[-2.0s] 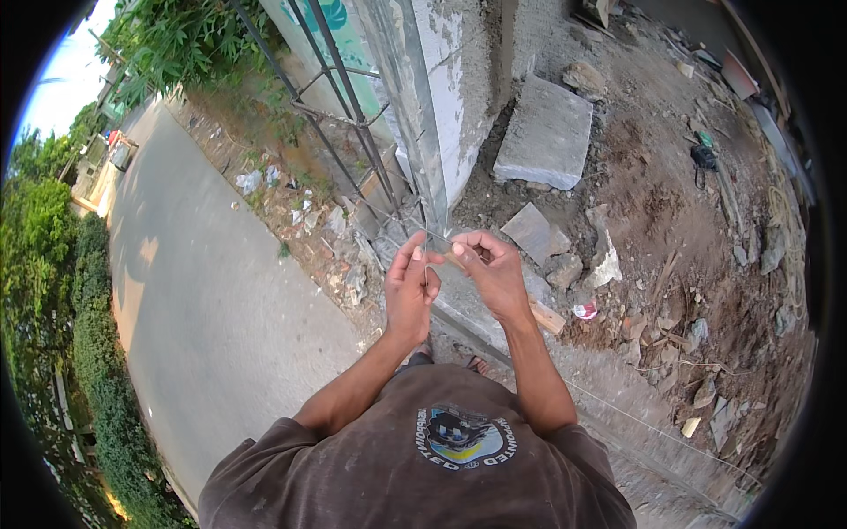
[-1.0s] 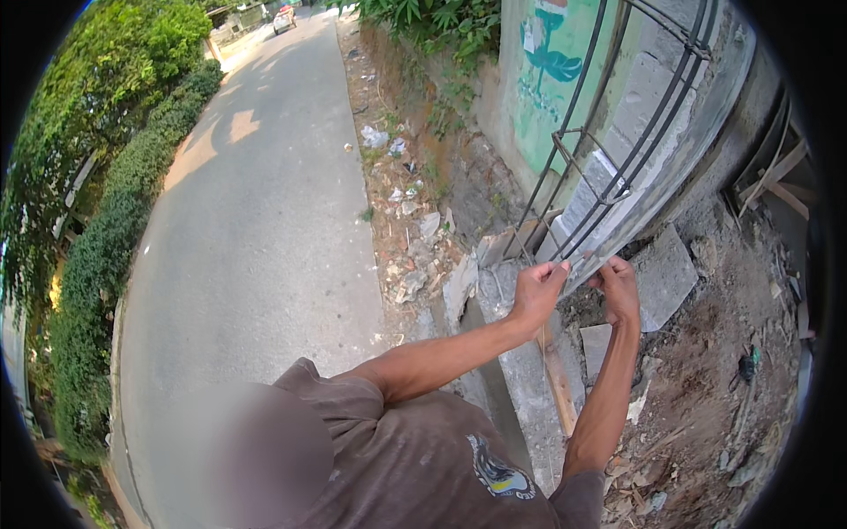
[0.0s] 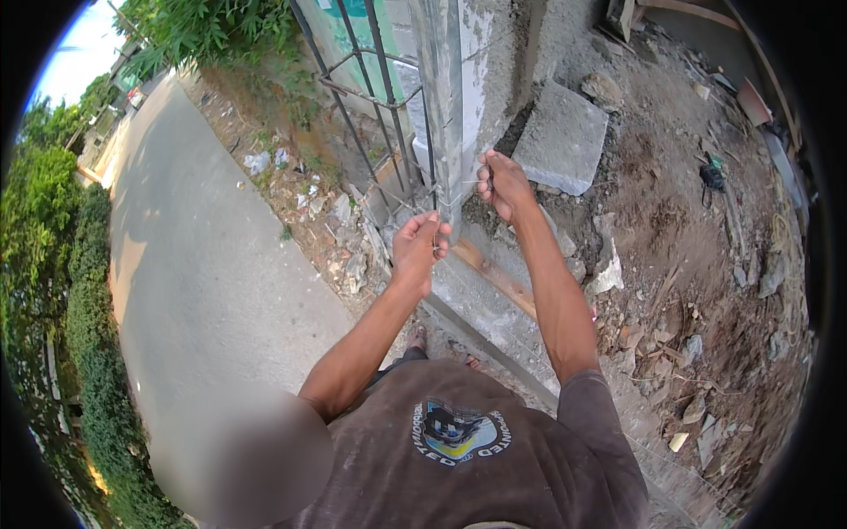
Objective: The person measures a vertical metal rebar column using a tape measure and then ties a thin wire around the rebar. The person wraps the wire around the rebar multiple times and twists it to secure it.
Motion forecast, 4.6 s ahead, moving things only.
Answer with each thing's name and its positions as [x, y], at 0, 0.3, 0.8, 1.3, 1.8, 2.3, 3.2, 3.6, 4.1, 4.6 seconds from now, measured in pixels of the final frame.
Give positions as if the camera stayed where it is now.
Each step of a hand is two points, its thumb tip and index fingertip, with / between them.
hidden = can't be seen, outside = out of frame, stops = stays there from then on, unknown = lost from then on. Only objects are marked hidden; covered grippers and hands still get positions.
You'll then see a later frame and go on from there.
thin white string: [457, 198] [443, 210] [494, 205] [499, 210] [500, 212] [493, 210] [463, 177] [462, 175] stops
flat grey tile shard: [536, 232] [536, 232] [536, 232] [536, 232] [536, 232] [535, 228] [522, 152] [526, 154] [500, 163] [544, 160]
left hand: [435, 216]/[439, 216] [458, 229]/[459, 231] [479, 159]/[483, 158] [464, 148]/[479, 149] [464, 150]/[465, 148] [465, 150]/[466, 147] [468, 152]/[472, 150] [467, 150]/[472, 149] [464, 152]/[472, 148] [462, 155]/[466, 153]
right hand: [488, 151]/[480, 161] [492, 160]/[482, 156] [478, 152]/[480, 148] [474, 150]/[477, 148] [546, 255]/[561, 231] [537, 253]/[552, 238] [534, 173]/[521, 167] [525, 181]/[512, 170] [514, 179]/[496, 176] [530, 182]/[512, 172]

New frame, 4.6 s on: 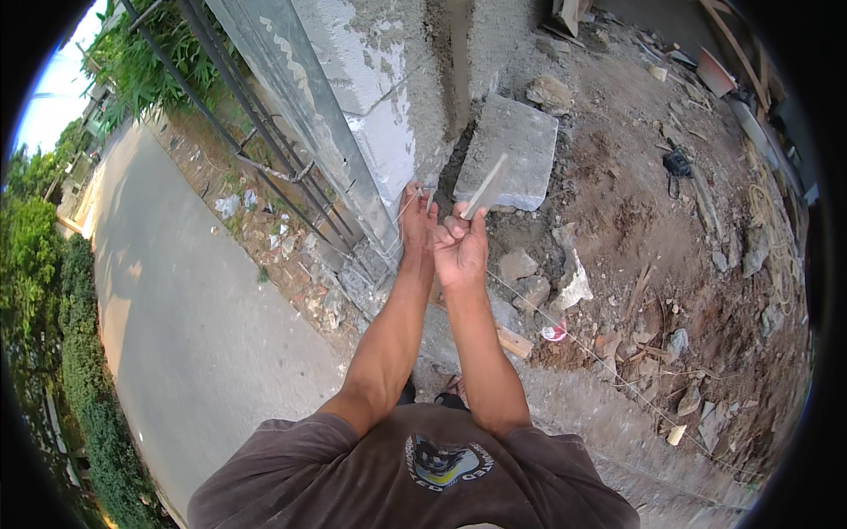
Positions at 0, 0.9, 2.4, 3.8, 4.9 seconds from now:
thin white string: [405, 209] [372, 290] [382, 283] [396, 364] [620, 512]
flat grey tile shard: [484, 186] [431, 195] [490, 240] stops
left hand: [408, 188]/[414, 184] [369, 306]/[380, 299] [373, 299]/[381, 294] [402, 328]/[411, 326] [611, 487]/[613, 481]
right hand: [476, 209]/[456, 202] [431, 212]/[416, 218] [392, 249]/[412, 227] [403, 383]/[403, 381] outside

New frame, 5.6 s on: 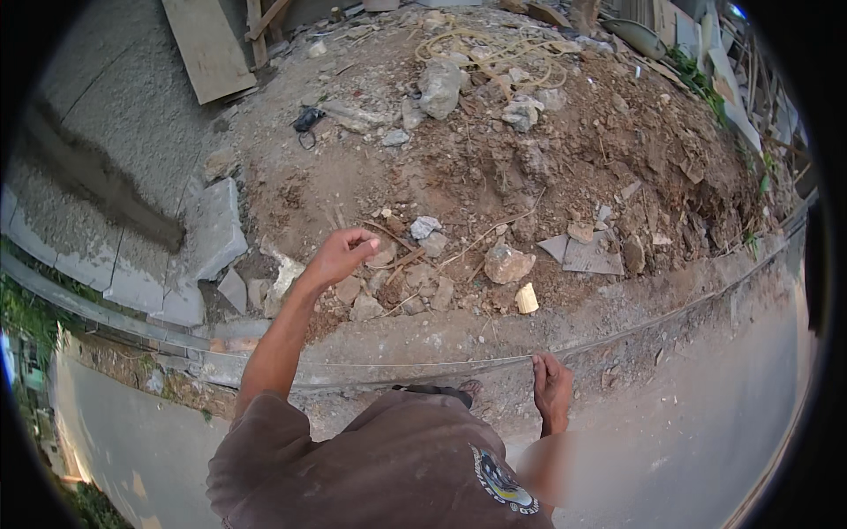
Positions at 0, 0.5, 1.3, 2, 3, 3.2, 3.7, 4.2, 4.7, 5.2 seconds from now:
thin white string: [450, 362] [476, 351] [515, 332] [598, 340] [748, 372] [758, 361] [782, 334] [791, 309] [794, 279] [796, 263]
black tape measure with green blade: [307, 119] [310, 118] [303, 116] [585, 336] [747, 364] [755, 348] [769, 328] [776, 289] [764, 244] [752, 234]
small pale wooden block wound with string: hidden hidden hidden hidden [765, 215] [765, 215] [765, 215] [765, 215] [765, 215] [755, 230]
left hand: [376, 243]/[377, 245] [311, 130]/[296, 113] [303, 115]/[298, 101] [586, 331]/[589, 332] [741, 367]/[730, 377] [749, 352]/[744, 360] [769, 328]/[765, 335] [776, 279]/[773, 286] [762, 236]/[759, 224] [750, 225]/[742, 225]
right hand: [537, 358]/[536, 360] [548, 340]/[548, 344] [552, 329]/[554, 336] [620, 344]/[619, 346] [755, 376]/[756, 373] [761, 365]/[762, 362] [784, 337]/[785, 335] [793, 311]/[793, 310] [796, 281]/[797, 280] [798, 263]/[798, 262]

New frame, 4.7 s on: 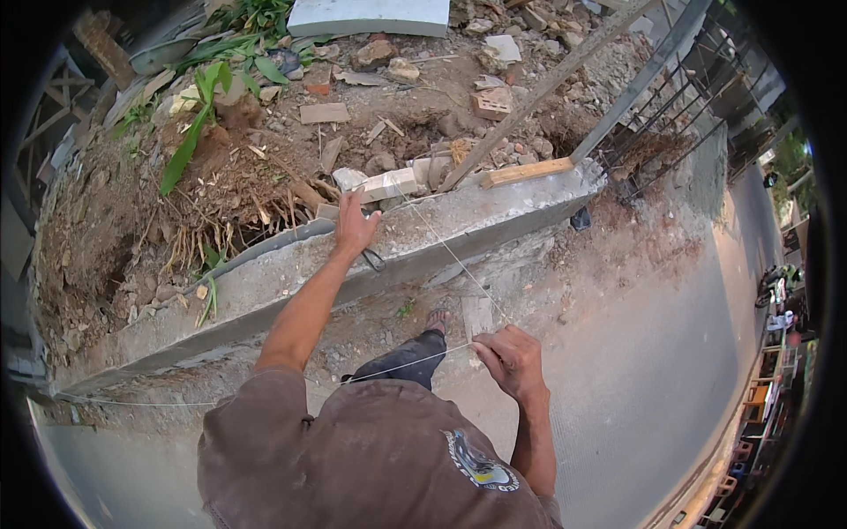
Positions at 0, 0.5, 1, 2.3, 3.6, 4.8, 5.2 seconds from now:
thin white string: [443, 352] [493, 284] [504, 279] [617, 282] [578, 218] [567, 206] [526, 214]
black tape measure with green blade: [363, 238] [327, 227] [337, 237] [247, 126] [586, 184] [592, 84] [624, 85]
small pale wooden block wound with string: [386, 185] [379, 201] [381, 202] [289, 102] [412, 135] stops
left hand: [379, 214]/[360, 190] [351, 199]/[329, 207] [356, 200]/[341, 215] [255, 92]/[260, 100] [590, 189]/[596, 174] [599, 93]/[587, 82] [627, 87]/[620, 79]
right hand: [475, 352]/[479, 349] [518, 281]/[525, 275] [529, 273]/[533, 269] [660, 264]/[664, 274] [590, 201]/[584, 206] [595, 191]/[594, 196] [550, 180]/[547, 184]

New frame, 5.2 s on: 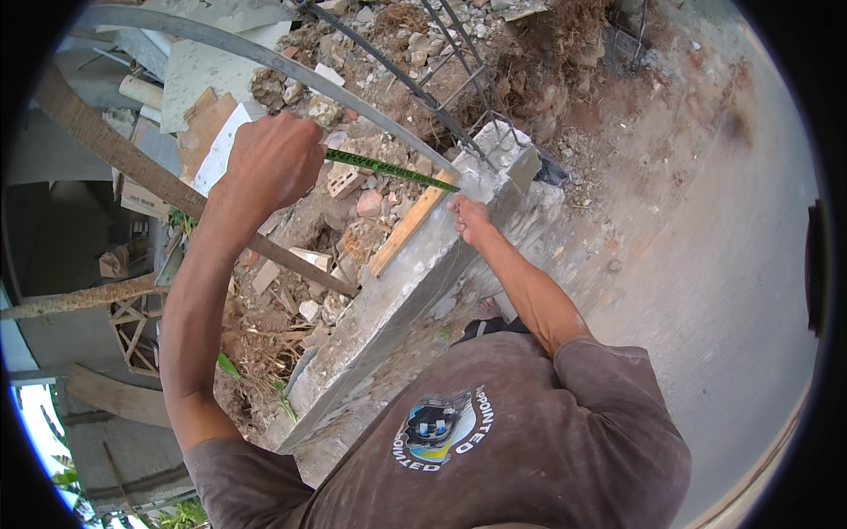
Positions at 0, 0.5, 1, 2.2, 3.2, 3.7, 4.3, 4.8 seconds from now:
thin white string: [439, 262] [439, 263] [436, 266] hidden [416, 285] [430, 284] [418, 281] [417, 283]
black tape measure with green blade: [307, 149] [326, 122] [345, 103] [380, 129] [348, 105] [349, 105] stops
left hand: [313, 146]/[294, 156] [330, 116]/[311, 129] [343, 102]/[331, 107] [357, 118]/[357, 120] [343, 100]/[340, 102] stops
right hand: [455, 195]/[453, 203] [463, 203]/[461, 208] [458, 208]/[455, 212] [401, 199]/[399, 198] [439, 182]/[432, 182] [437, 144]/[441, 138] [432, 142]/[436, 141] [430, 141]/[437, 141]

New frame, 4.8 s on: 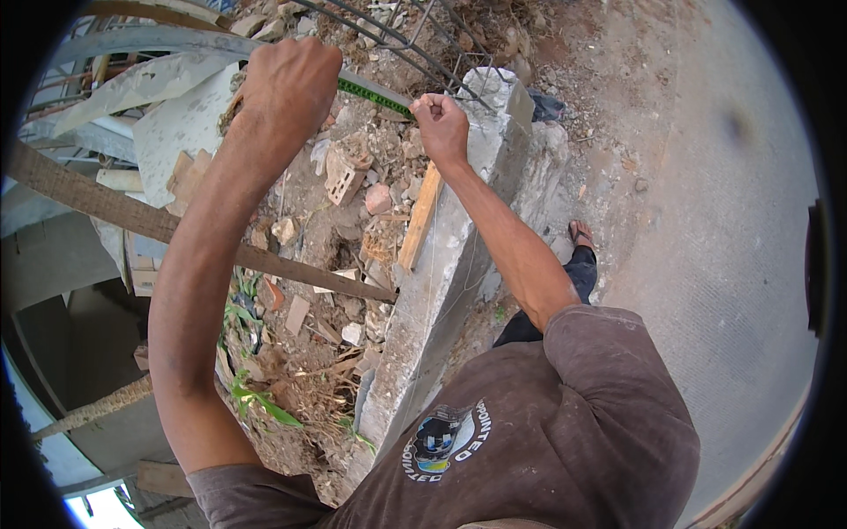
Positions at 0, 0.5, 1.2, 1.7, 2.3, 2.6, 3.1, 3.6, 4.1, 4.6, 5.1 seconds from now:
thin white string: [457, 258] [454, 258] [456, 261] [463, 269] [465, 268] hidden hidden hidden [466, 300] [465, 277] [500, 293]
black tape measure with green blade: [322, 79] [320, 80] [321, 92] [324, 89] [254, 174] [203, 330] [408, 395] [433, 376] [435, 346] [443, 276] [413, 216]
left hand: [309, 75]/[305, 79] [308, 74]/[304, 82] [313, 82]/[307, 89] [318, 73]/[310, 86] [247, 172]/[243, 182] [208, 317]/[199, 332] [403, 364]/[416, 373] [444, 372]/[448, 364] [440, 333]/[443, 334] [442, 265]/[446, 266] [414, 199]/[399, 198]
right hand: [415, 104]/[422, 103] [414, 102]/[419, 104] [417, 103]/[420, 108] [420, 100]/[424, 103] [432, 139]/[435, 143] [411, 141]/[421, 133] [456, 189]/[460, 199] [480, 145]/[469, 163] [451, 186]/[447, 208] [458, 247]/[467, 254] [496, 263]/[500, 267]

